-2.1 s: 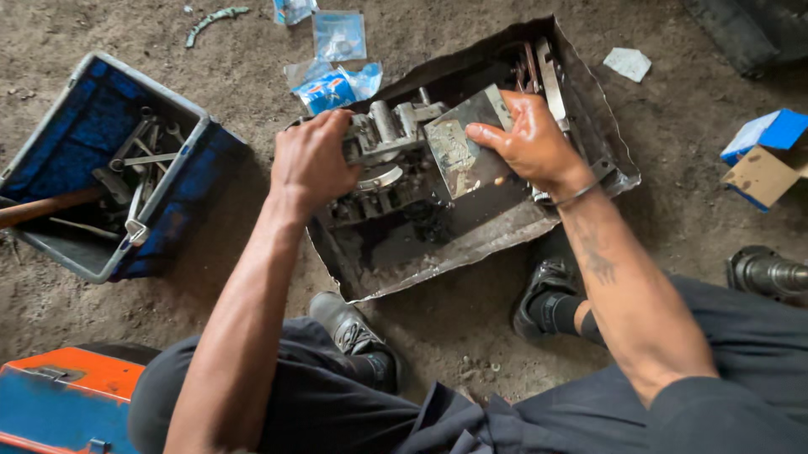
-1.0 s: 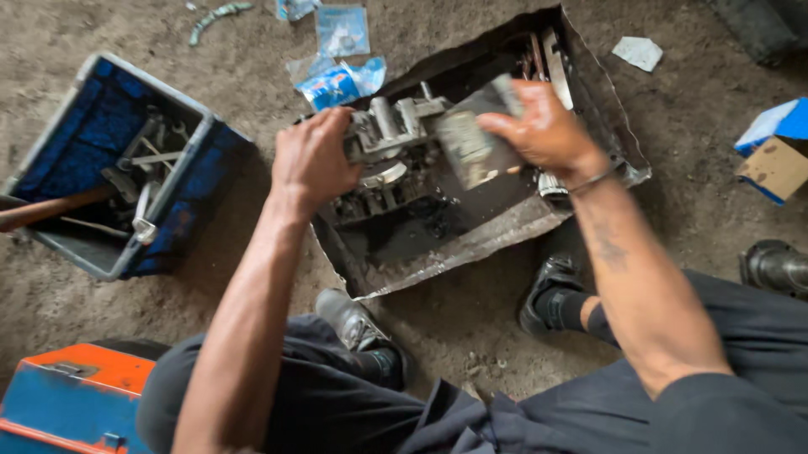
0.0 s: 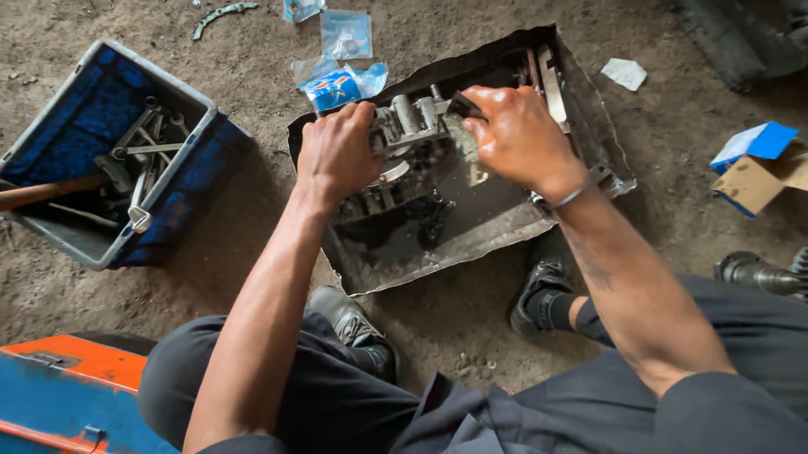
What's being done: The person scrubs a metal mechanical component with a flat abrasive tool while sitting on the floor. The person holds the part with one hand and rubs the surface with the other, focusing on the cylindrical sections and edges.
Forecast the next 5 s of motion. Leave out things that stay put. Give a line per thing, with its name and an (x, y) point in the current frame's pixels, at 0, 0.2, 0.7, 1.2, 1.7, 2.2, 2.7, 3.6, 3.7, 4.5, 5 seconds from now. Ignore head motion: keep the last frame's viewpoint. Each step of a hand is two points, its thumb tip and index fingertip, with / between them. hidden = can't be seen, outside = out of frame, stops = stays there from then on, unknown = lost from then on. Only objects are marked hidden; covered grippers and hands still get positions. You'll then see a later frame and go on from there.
flat rectangular metal scraper: (470, 136) (477, 134) (483, 125) (472, 129) (484, 123) (485, 124) (488, 123) (483, 114) (490, 113) (470, 112) (482, 105)
right hand: (467, 126)/(465, 99) (468, 121)/(467, 99) (478, 105)/(489, 67) (471, 113)/(469, 82) (487, 114)/(490, 95) (475, 106)/(468, 88) (491, 105)/(494, 72) (472, 101)/(476, 61) (494, 101)/(501, 74) (466, 95)/(466, 60) (478, 101)/(474, 81)

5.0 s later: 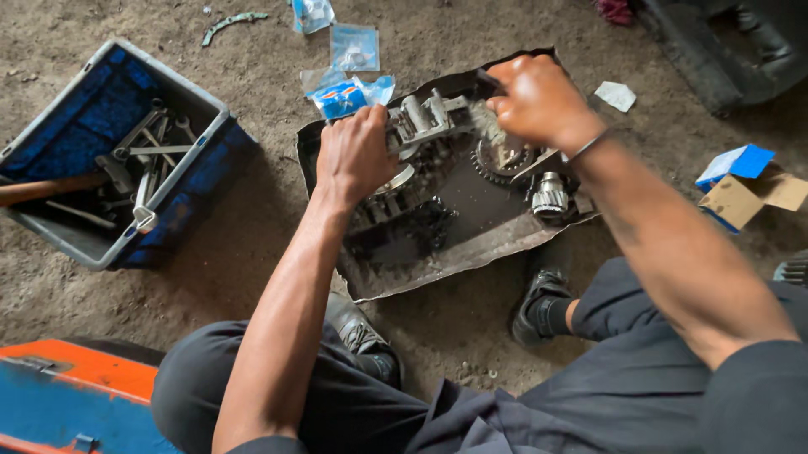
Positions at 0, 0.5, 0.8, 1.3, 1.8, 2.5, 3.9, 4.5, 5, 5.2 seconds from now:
flat rectangular metal scraper: (490, 113) (483, 122) (486, 118) (484, 123) (484, 130) (475, 128) (486, 112) (469, 104) (465, 106) (468, 112)
right hand: (487, 110)/(482, 91) (485, 114)/(483, 98) (489, 113)/(487, 97) (495, 111)/(501, 102) (492, 119)/(491, 101) (481, 116)/(484, 87) (490, 109)/(485, 85) (471, 107)/(479, 67) (475, 103)/(475, 75) (476, 118)/(474, 85)

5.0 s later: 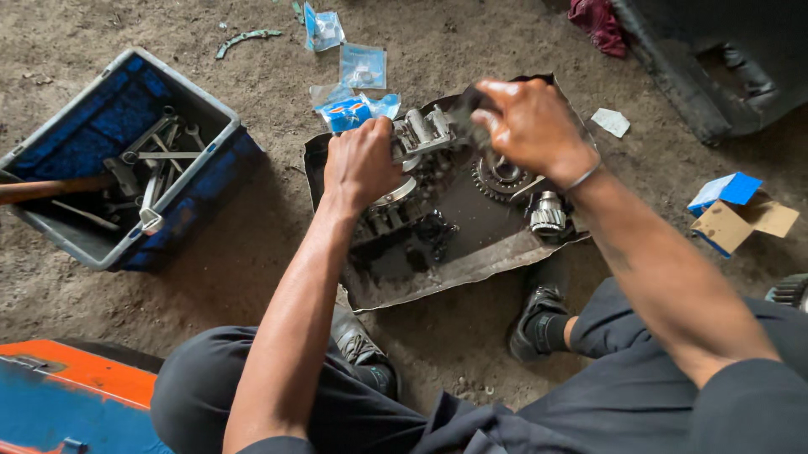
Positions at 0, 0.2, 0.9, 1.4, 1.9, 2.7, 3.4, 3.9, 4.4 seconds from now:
grey metal engine casing: (399, 168) (399, 167) (400, 166) (403, 161) (410, 156) (396, 159) (388, 159) stops
flat rectangular metal scraper: (470, 121) (472, 127) (499, 118) (488, 101) (501, 114) (474, 141) (446, 128) stops
left hand: (393, 164)/(381, 138) (392, 161)/(384, 138) (387, 162)/(380, 135) (388, 161)/(379, 129) (393, 160)/(393, 119) (384, 160)/(376, 128) (373, 149)/(372, 124) stops
right hand: (479, 119)/(480, 93) (480, 132)/(478, 102) (500, 118)/(503, 98) (491, 99)/(489, 90) (504, 113)/(495, 95) (502, 152)/(456, 131) (483, 161)/(443, 134) (479, 174)/(447, 133) (477, 167)/(446, 131)

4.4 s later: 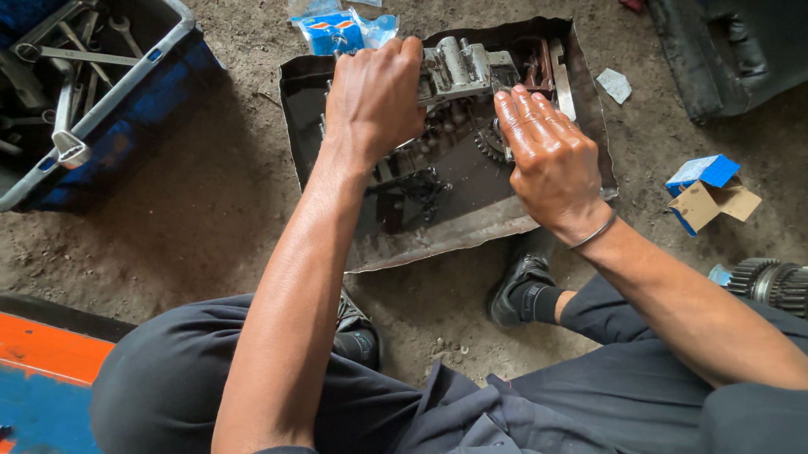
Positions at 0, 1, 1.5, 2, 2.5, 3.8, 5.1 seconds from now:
right hand: (527, 142)/(503, 92) (532, 131)/(502, 80) (539, 140)/(505, 89) (539, 139)/(506, 92) (538, 133)/(506, 91) (533, 125)/(504, 79) (537, 123)/(503, 83)

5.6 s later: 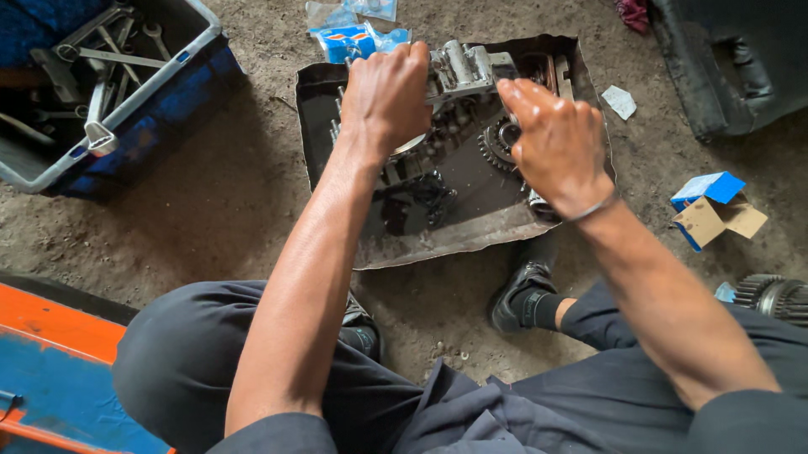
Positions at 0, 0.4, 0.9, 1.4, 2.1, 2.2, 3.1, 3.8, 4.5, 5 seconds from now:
flat rectangular metal scraper: (505, 79) (508, 86) (513, 83) (567, 55) (492, 33) (495, 28) (488, 41) (493, 52) (513, 54) (508, 58)
left hand: (407, 96)/(410, 68) (411, 103)/(411, 72) (413, 102)/(414, 73) (419, 108)/(415, 81) (416, 108)/(417, 79) (416, 110)/(417, 80) (415, 105)/(424, 79) (420, 109)/(428, 79) (426, 107)/(435, 80) (424, 103)/(434, 78)
right hand: (533, 125)/(503, 89) (534, 129)/(503, 85) (525, 123)/(508, 78) (567, 48)/(582, 15) (499, 63)/(504, 49) (501, 53)/(502, 41) (508, 58)/(505, 50) (512, 73)/(509, 65) (521, 83)/(531, 73) (520, 83)/(512, 65)

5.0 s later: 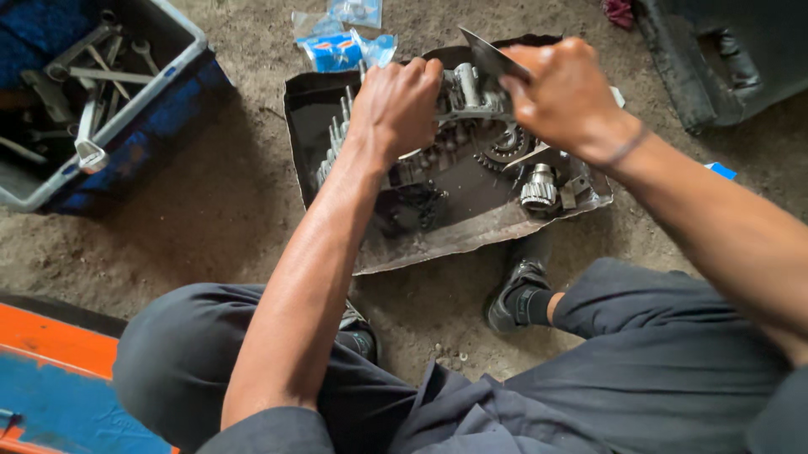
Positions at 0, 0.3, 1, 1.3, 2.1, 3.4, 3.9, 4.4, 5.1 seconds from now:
flat rectangular metal scraper: (494, 59) (490, 59) (493, 54) (502, 52) (485, 42) (482, 46) (487, 42) (495, 52) (481, 36)
right hand: (507, 83)/(499, 66) (498, 76)/(490, 65) (499, 76)/(497, 65) (503, 83)/(518, 78) (499, 71)/(511, 70) (499, 71)/(496, 62) (502, 70)/(496, 53) (494, 73)/(500, 71) (497, 55)/(493, 44)

